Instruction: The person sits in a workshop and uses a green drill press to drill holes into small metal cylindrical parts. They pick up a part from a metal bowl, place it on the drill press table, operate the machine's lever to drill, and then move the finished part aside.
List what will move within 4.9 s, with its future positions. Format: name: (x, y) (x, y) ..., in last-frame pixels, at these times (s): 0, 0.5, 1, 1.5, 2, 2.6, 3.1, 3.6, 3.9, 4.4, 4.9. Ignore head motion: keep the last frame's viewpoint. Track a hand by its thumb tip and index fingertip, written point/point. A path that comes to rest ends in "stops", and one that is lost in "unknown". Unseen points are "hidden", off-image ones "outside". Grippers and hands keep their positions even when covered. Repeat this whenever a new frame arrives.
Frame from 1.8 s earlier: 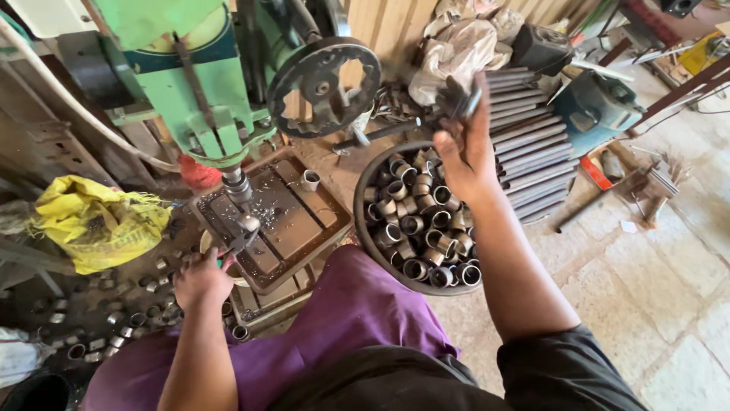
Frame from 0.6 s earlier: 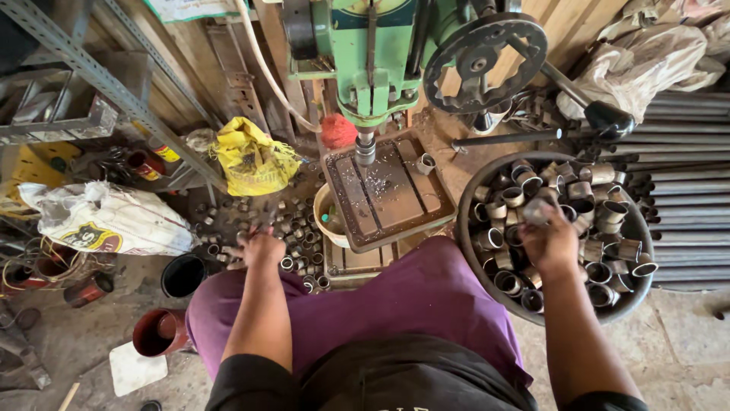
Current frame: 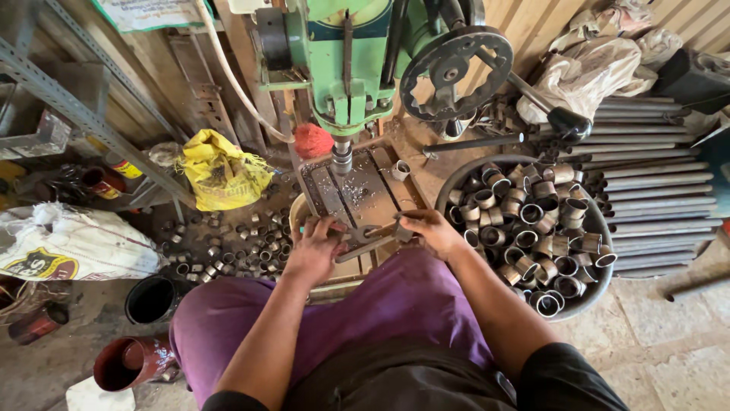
drill press feed wheel with lever handles: (455, 74) (455, 74) (455, 74) (465, 86) (466, 88) (466, 90) (468, 87) (466, 88) (468, 89) stops
metal pliers: (363, 234) (363, 240) (333, 223) (329, 213) stops
small metal cylindrical part: (404, 226) (388, 223) (350, 207) (342, 196) stops
left hand: (340, 247)/(343, 241) (340, 254)/(348, 242) (322, 234)/(313, 222) (317, 226)/(312, 215) stops
right hand: (404, 220)/(397, 216) (385, 230)/(384, 214) (580, 108)/(531, 104) (522, 115)/(514, 107) (524, 115)/(520, 112) (520, 119)/(518, 116) (522, 119)/(516, 111) (518, 120)/(512, 109) (518, 121)/(512, 110) (507, 131)/(505, 112) (505, 133)/(507, 115)

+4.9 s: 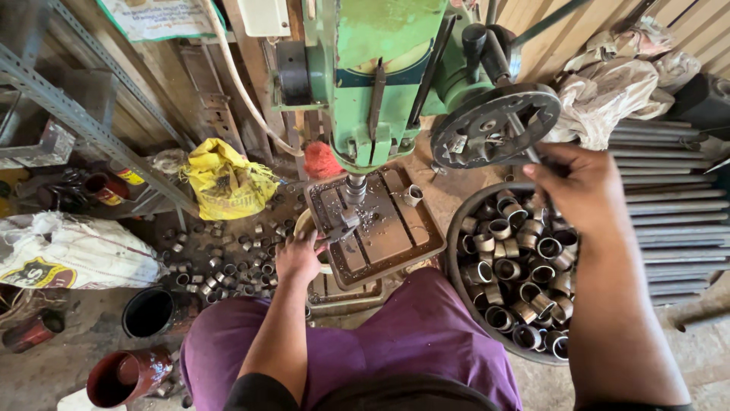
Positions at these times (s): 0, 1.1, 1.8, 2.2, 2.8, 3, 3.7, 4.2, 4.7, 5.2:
drill press feed wheel with lever handles: (494, 126) (493, 125) (492, 122) (493, 121) (495, 122) (497, 129) (487, 124) (482, 120) stops
right hand: (527, 169)/(529, 150) (499, 171)/(510, 157) (493, 168)/(503, 155) (492, 168)/(500, 157) (524, 103)/(498, 100) (521, 27)/(496, 22) (508, 165)/(500, 152) (506, 161)/(505, 153) (501, 163)/(499, 155) (593, 139)/(626, 99)

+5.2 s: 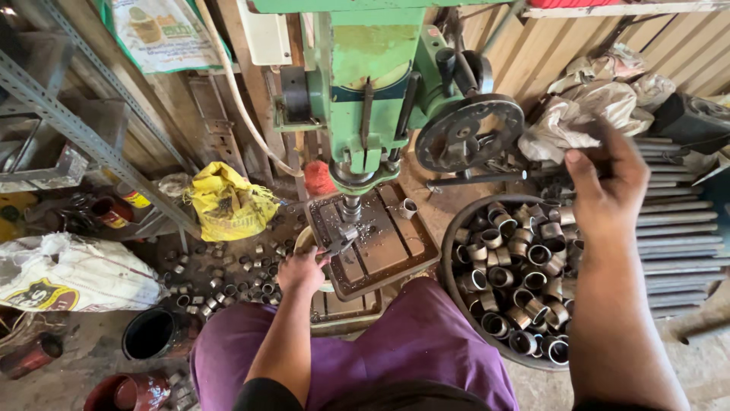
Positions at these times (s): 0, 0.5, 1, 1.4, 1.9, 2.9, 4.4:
drill press feed wheel with lever handles: (468, 132) (466, 130) (471, 128) (471, 128) (471, 128) (471, 128) (485, 140)
metal pliers: (335, 247) (326, 246) (284, 259) (233, 280) (276, 257) (375, 270) (338, 244)
small metal cylindrical part: (349, 232) (341, 230) (296, 238) hidden hidden hidden hidden
small metal cylindrical part: hidden hidden hidden (505, 231) (473, 236) (394, 250) (353, 230)
left hand: (326, 257)/(319, 255) (318, 256)/(305, 252) (273, 279)/(272, 269) (253, 291)/(234, 274) (279, 294)/(278, 269) (344, 292)/(354, 276) (330, 254)/(322, 243)
right hand: (565, 151)/(591, 117) (553, 197)/(641, 164) (491, 244)/(488, 228) (502, 229)/(502, 223) (488, 228)/(477, 227) (400, 255)/(403, 235) (524, 179)/(519, 171)

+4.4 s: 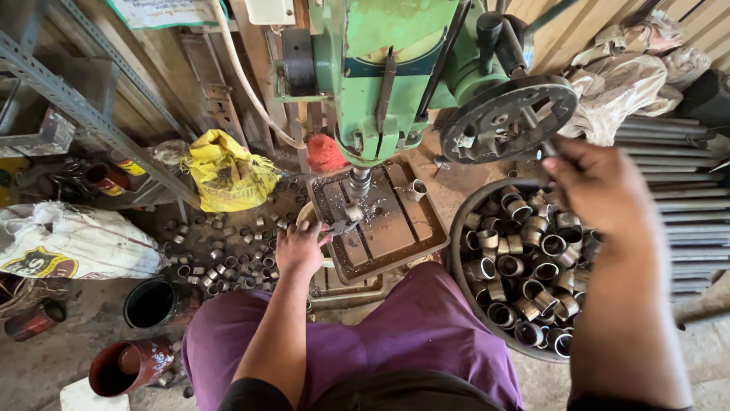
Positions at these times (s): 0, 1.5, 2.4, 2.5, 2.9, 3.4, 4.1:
right hand: (547, 163)/(541, 154) (511, 166)/(511, 150) (507, 167)/(511, 147) (507, 165)/(510, 149) (493, 167)/(494, 165) (528, 140)/(502, 157) (534, 58)/(527, 16)

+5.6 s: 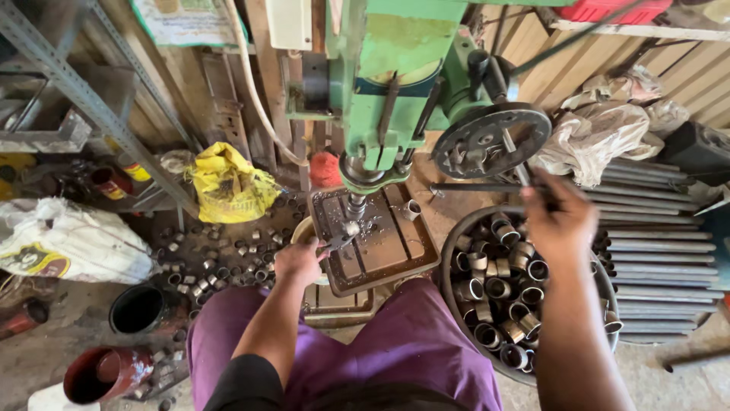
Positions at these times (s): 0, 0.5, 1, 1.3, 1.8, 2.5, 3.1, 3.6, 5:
metal pliers: (336, 242) (335, 243) (295, 255) (220, 278) (295, 252) (380, 272) (341, 245) stops
small metal cylindrical part: (351, 228) (350, 228) (314, 237) hidden hidden hidden hidden hidden hidden
small metal cylindrical part: hidden hidden hidden hidden (509, 265) (406, 261) (355, 231) stops
left hand: (323, 254)/(316, 248) (324, 262)/(315, 246) (285, 272)/(283, 263) (251, 281)/(234, 265) (299, 274)/(304, 268) (350, 291)/(361, 279) (333, 254)/(324, 243) stops
right hand: (529, 192)/(537, 172) (588, 217)/(678, 192) (529, 273)/(551, 243) (536, 260)/(549, 241) (497, 277)/(509, 257) (409, 256)/(408, 250) (544, 209)/(511, 202) (567, 186)/(557, 173) (503, 191)/(506, 174)

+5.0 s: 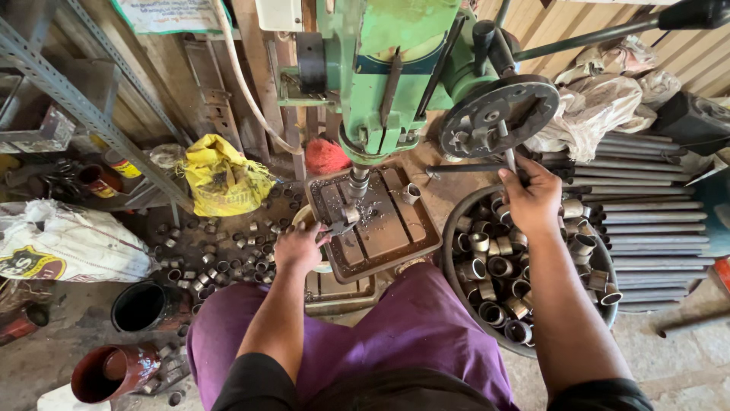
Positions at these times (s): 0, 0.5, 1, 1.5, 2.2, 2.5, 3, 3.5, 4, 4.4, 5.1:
drill press feed wheel with lever handles: (497, 116) (498, 116) (500, 116) (498, 117) (497, 124) (500, 123) (497, 121) (495, 119) (508, 111) (515, 108) (515, 108)
metal pliers: (336, 228) (337, 228) (337, 226) (334, 228) (334, 230) (339, 228) (337, 227) (338, 229) (336, 227) (329, 228) (218, 267)
left hand: (328, 237)/(319, 230) (328, 237)/(318, 230) (327, 236)/(318, 230) (325, 237)/(318, 230) (326, 239)/(318, 233) (328, 239)/(320, 232) (327, 237)/(319, 231) (328, 239)/(320, 233) (327, 240)/(321, 231) (317, 244)/(312, 228) (251, 273)/(228, 258)
right hand: (502, 171)/(505, 153) (497, 169)/(499, 154) (502, 164)/(497, 156) (507, 139)/(497, 140) (533, 68)/(525, 39) (510, 169)/(506, 145) (513, 166)/(512, 162) (503, 162)/(503, 159) (572, 175)/(672, 140) (601, 194)/(669, 164) (503, 211)/(524, 193)

